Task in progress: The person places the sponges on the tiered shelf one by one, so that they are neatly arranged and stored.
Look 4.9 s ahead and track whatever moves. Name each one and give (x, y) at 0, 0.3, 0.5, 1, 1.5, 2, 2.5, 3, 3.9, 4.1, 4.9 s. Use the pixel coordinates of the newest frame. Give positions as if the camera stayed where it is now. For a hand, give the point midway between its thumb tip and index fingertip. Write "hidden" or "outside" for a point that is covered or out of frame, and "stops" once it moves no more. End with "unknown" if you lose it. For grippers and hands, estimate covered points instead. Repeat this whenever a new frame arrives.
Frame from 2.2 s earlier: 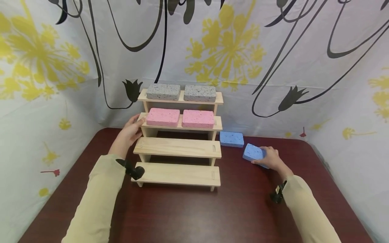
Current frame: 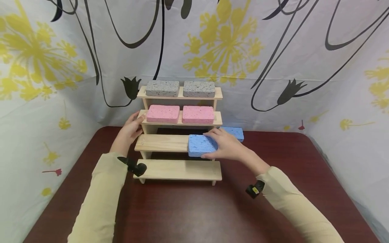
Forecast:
blue sponge: (204, 145) (193, 141) (186, 139) (171, 139) (161, 140) stops
right hand: (206, 145) (195, 141) (188, 138) (173, 139) (162, 140) (162, 140) (167, 140) (194, 140) (234, 137) (236, 138) (233, 135)

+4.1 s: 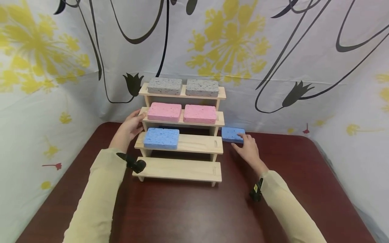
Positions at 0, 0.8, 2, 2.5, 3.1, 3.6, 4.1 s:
blue sponge: (233, 135) (232, 135) (242, 145) (243, 145) (224, 143) (205, 140) (197, 141)
right hand: (239, 139) (236, 136) (248, 146) (248, 145) (229, 143) (208, 141) (200, 143)

